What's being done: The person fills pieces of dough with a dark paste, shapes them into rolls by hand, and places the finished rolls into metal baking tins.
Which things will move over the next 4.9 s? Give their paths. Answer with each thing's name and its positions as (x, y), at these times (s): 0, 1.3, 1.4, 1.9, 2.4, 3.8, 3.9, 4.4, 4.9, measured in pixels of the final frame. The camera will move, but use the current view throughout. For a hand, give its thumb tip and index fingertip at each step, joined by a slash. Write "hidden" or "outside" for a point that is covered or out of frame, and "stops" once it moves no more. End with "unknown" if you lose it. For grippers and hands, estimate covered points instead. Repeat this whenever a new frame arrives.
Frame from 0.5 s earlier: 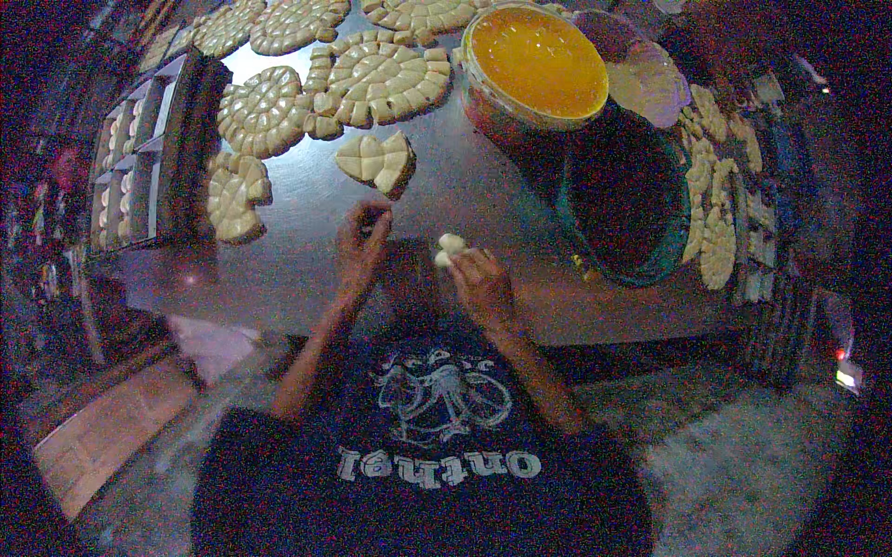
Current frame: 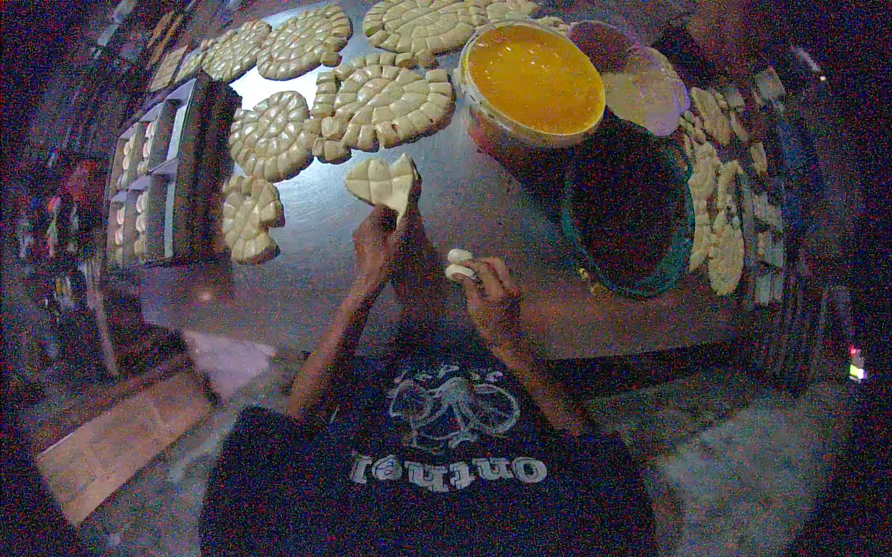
pale dough piece: (397, 199) (479, 317) (503, 297) (583, 249) (593, 251) (469, 274) (463, 280) (455, 253) (444, 270)
left hand: (400, 219)/(397, 213) (505, 334)/(517, 298) (492, 301)/(514, 280) (395, 251)/(398, 247) (412, 264)/(416, 259) (461, 275)/(461, 267) (453, 267)/(459, 265) (446, 255)/(455, 243) (438, 252)/(450, 250)
right hand: (460, 275)/(466, 258) (474, 295)/(473, 273) (500, 284)/(499, 263) (578, 248)/(569, 240) (591, 254)/(578, 242) (494, 277)/(485, 258) (496, 283)/(486, 265) (466, 270)/(466, 251) (457, 284)/(447, 270)

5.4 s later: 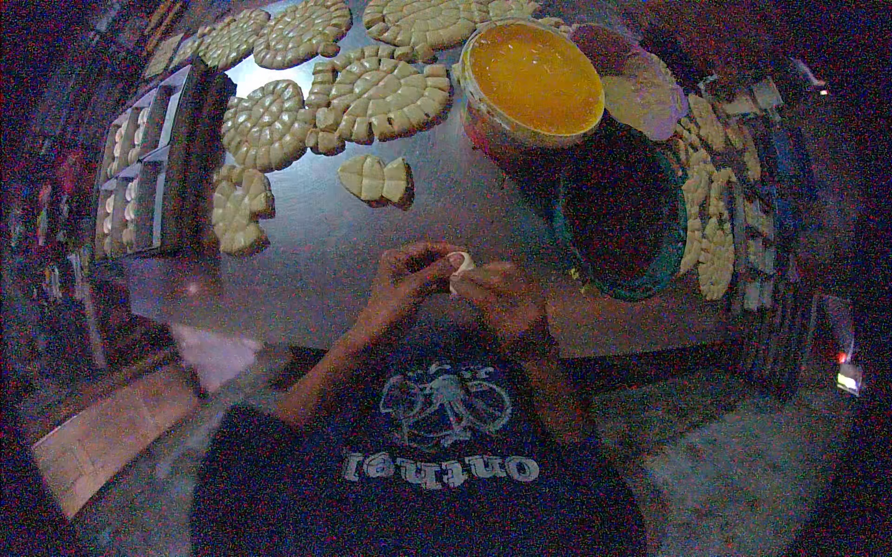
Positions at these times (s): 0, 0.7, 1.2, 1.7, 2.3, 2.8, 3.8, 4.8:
pale dough piece: (397, 171) (397, 171) (397, 171) (397, 171) (397, 171) (401, 166) (399, 216) (537, 287)
left hand: (455, 259)/(458, 252) (462, 254)/(461, 256) (456, 255)/(451, 213) (426, 259)/(427, 243) (403, 228)/(399, 221) (395, 210)/(394, 191) (371, 177)/(431, 167) (499, 263)/(524, 246)
right hand: (471, 291)/(460, 277) (473, 255)/(470, 245) (463, 259)/(463, 246) (454, 292)/(453, 267) (441, 261)/(449, 238) (416, 196)/(415, 165) (405, 226)/(402, 202) (559, 249)/(565, 217)

